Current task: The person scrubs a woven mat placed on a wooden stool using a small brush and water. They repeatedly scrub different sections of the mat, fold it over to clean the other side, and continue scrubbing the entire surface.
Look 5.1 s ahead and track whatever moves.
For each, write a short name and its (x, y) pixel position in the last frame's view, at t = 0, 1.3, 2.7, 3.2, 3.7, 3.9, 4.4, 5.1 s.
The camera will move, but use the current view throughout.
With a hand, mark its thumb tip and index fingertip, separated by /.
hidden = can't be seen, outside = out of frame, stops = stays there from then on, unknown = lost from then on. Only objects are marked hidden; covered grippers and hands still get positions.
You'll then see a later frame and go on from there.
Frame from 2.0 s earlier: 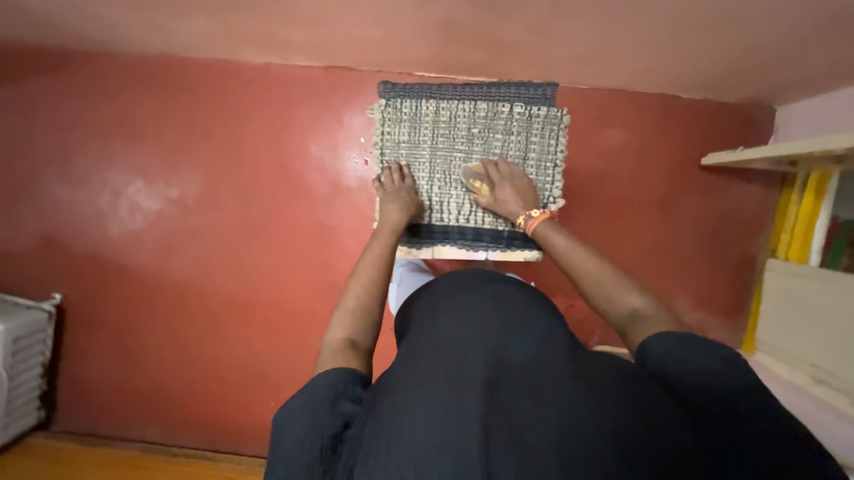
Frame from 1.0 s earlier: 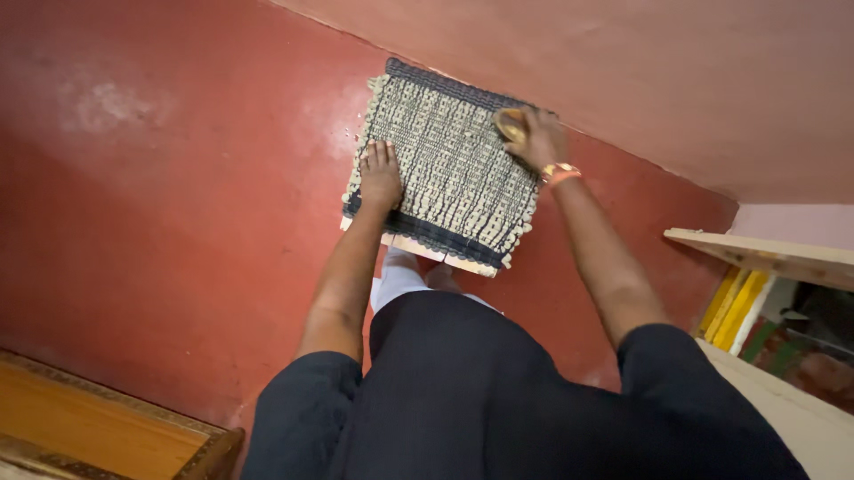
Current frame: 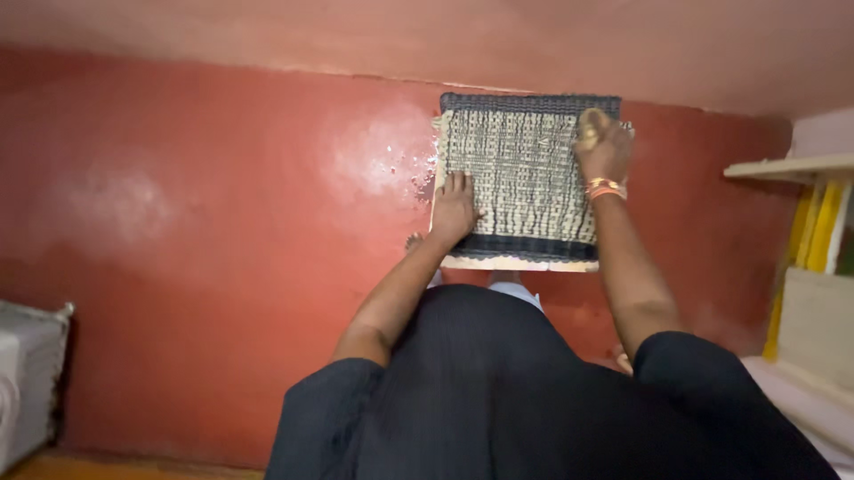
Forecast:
small oval scrub brush: (592, 131) (620, 148) (542, 150) (535, 208) (470, 103) (468, 127) (488, 168) (476, 237)
left hand: (481, 213)/(467, 174) (459, 205)/(465, 181) (462, 206)/(464, 179) (464, 205)/(469, 177) (457, 207)/(437, 165) (459, 211)/(436, 168) (452, 220)/(448, 176) (445, 224)/(442, 178)
right hand: (571, 144)/(595, 125) (592, 149)/(615, 131) (522, 160)/(563, 139) (519, 217)/(558, 187) (457, 128)/(482, 85) (456, 152)/(472, 114) (472, 186)/(494, 148) (468, 253)/(483, 218)

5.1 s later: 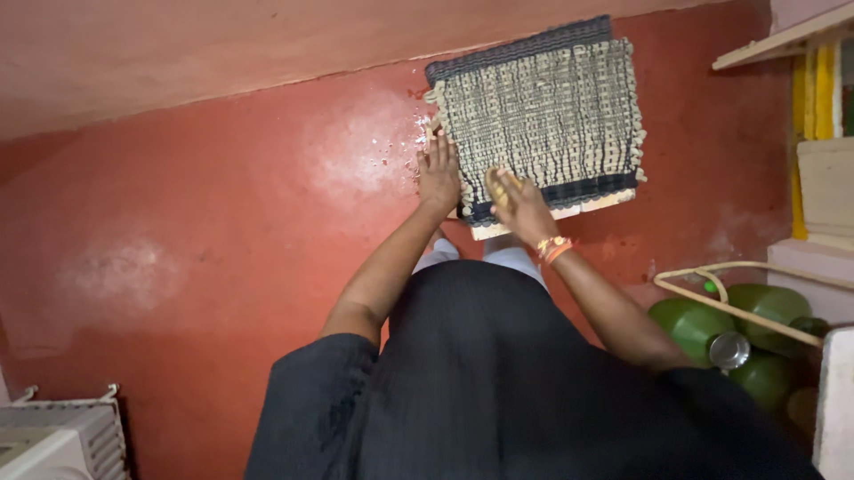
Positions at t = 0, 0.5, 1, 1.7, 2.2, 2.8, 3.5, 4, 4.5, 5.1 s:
beige and black woven mat: (539, 131) (539, 131) (539, 131) (552, 117) (549, 119) (547, 63) (542, 90) (536, 104) stops
small oval scrub brush: (499, 188) (489, 177) (506, 167) (601, 100) (599, 71) (605, 21) (615, 95) (498, 93) (510, 105) (586, 70)
left hand: (464, 186)/(449, 141) (449, 171)/(443, 137) (453, 173)/(445, 137) (476, 99)/(478, 68) (474, 78)/(474, 73) (470, 37)/(470, 32) (482, 121)/(482, 100) (474, 132)/(458, 100) (472, 136)/(462, 104) (464, 133)/(460, 103)
right hand: (495, 207)/(501, 167) (491, 185)/(496, 161) (509, 169)/(507, 151) (600, 126)/(605, 87) (610, 98)/(605, 59) (611, 44)/(610, 8) (601, 120)/(615, 73) (503, 105)/(501, 71) (512, 109)/(514, 90) (586, 58)/(574, 70)

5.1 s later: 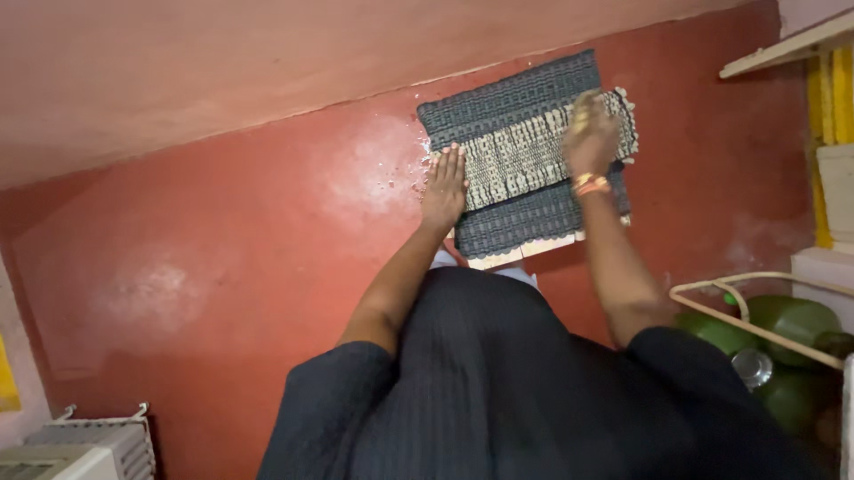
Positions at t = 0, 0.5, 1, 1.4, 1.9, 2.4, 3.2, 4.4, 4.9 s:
small oval scrub brush: (584, 115) (656, 108) (529, 128) (529, 148) (513, 141) (480, 150) (491, 153) (470, 157) (492, 155)
left hand: (466, 179)/(460, 151) (467, 175)/(460, 146) (465, 176)/(459, 147) (514, 162)/(502, 129) (531, 155)/(514, 118) (494, 165)/(475, 129) (496, 164)/(487, 136) (482, 172)/(475, 139) (499, 175)/(507, 138)
right hand: (582, 104)/(572, 115) (628, 104)/(648, 92) (528, 129)/(535, 119) (562, 142)/(578, 107) (548, 156)/(553, 118) stops

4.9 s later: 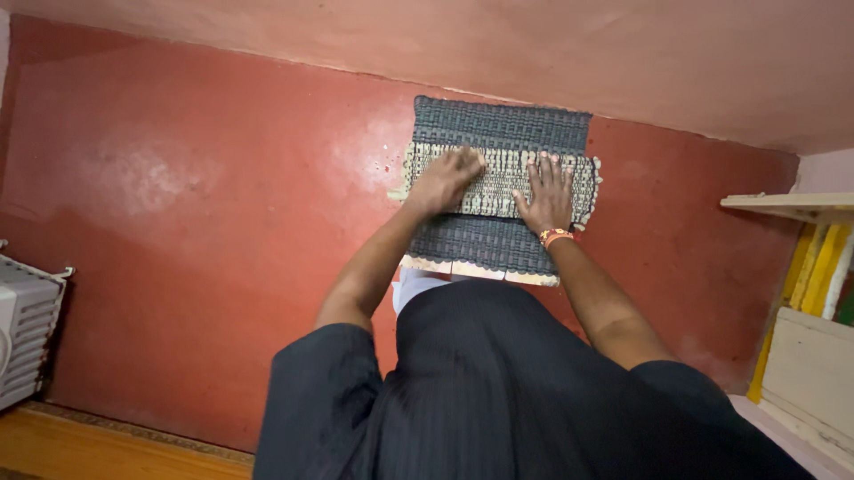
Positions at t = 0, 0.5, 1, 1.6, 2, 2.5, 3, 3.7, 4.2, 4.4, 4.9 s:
small oval scrub brush: (463, 168) (484, 186) (476, 192) (453, 186) (602, 173) (557, 157) (562, 186) (580, 199) (537, 196) (565, 200) (583, 186)
left hand: (462, 189)/(483, 159) (473, 211)/(501, 182) (467, 217)/(484, 170) (440, 165)/(439, 136) (440, 168)/(440, 139) (437, 167)/(436, 138) (437, 166)/(435, 139) (441, 166)/(438, 137) (444, 162)/(441, 133) (446, 163)/(445, 135) (454, 166)/(454, 137)
right hand: (515, 191)/(532, 160) (514, 191)/(532, 160) (514, 198)/(524, 165) (454, 204)/(454, 170) (576, 171)/(607, 159) (538, 157)/(565, 151) (539, 183)/(565, 179) (556, 200)/(593, 188) (524, 193)/(543, 184) (545, 200)/(581, 187) (568, 186)/(591, 174)

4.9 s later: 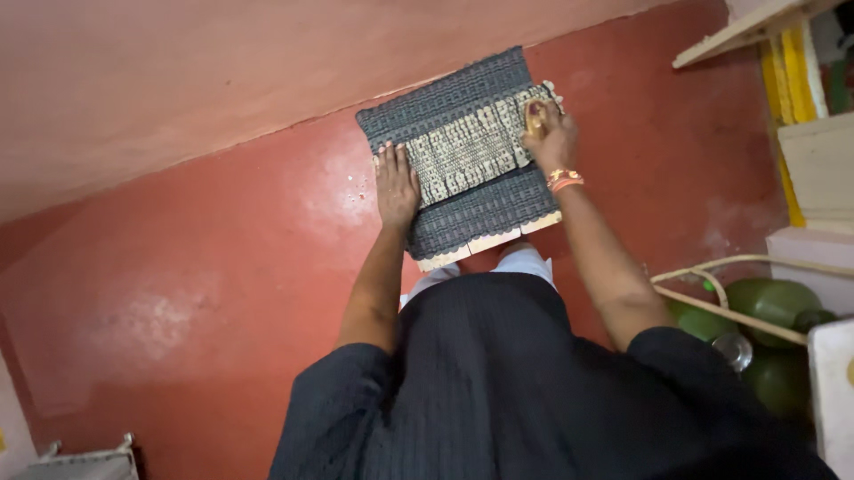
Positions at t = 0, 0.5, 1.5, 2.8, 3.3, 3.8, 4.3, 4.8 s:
small oval scrub brush: (536, 121) (474, 127) (502, 106) (487, 146) (439, 216) (442, 209) (529, 173) (545, 159)
left hand: (412, 170)/(398, 145) (429, 176)/(403, 158) (400, 190)/(378, 168) (394, 233)/(370, 192) (385, 219)/(374, 195) (389, 217)/(375, 191) (390, 218)/(378, 190) (394, 212)/(380, 183)
right hand: (523, 130)/(537, 107) (477, 141)/(483, 111) (495, 129)/(507, 101) (477, 144)/(489, 149) (433, 232)/(449, 207) (434, 216)/(456, 201) (513, 181)/(540, 166) (527, 166)/(560, 148)

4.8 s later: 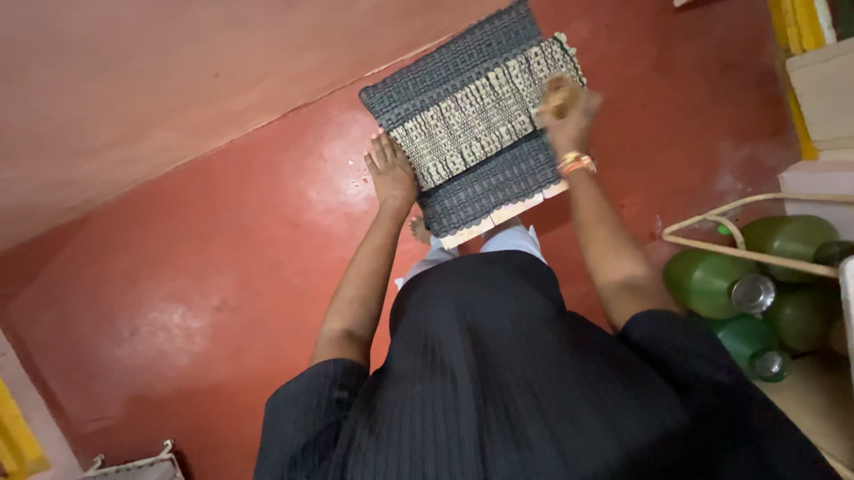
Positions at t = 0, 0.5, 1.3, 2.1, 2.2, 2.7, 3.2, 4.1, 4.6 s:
small oval scrub brush: (558, 99) (489, 141) (541, 75) (566, 36) (573, 32) (509, 77) (432, 123) (565, 113) (538, 118)
left hand: (403, 166)/(387, 137) (457, 167)/(440, 138) (461, 168)/(446, 144) (457, 159)/(457, 145) (458, 159)/(457, 142) (456, 176)/(456, 156) (489, 218)/(474, 172) (442, 200)/(440, 172) (446, 173)/(438, 136)
right hand: (539, 107)/(573, 86) (485, 153)/(494, 125) (537, 94)/(550, 59) (551, 58)/(567, 45) (561, 55)/(576, 40) (503, 92)/(523, 64) (429, 142)/(441, 113) (538, 126)/(569, 105) (525, 132)/(549, 107)

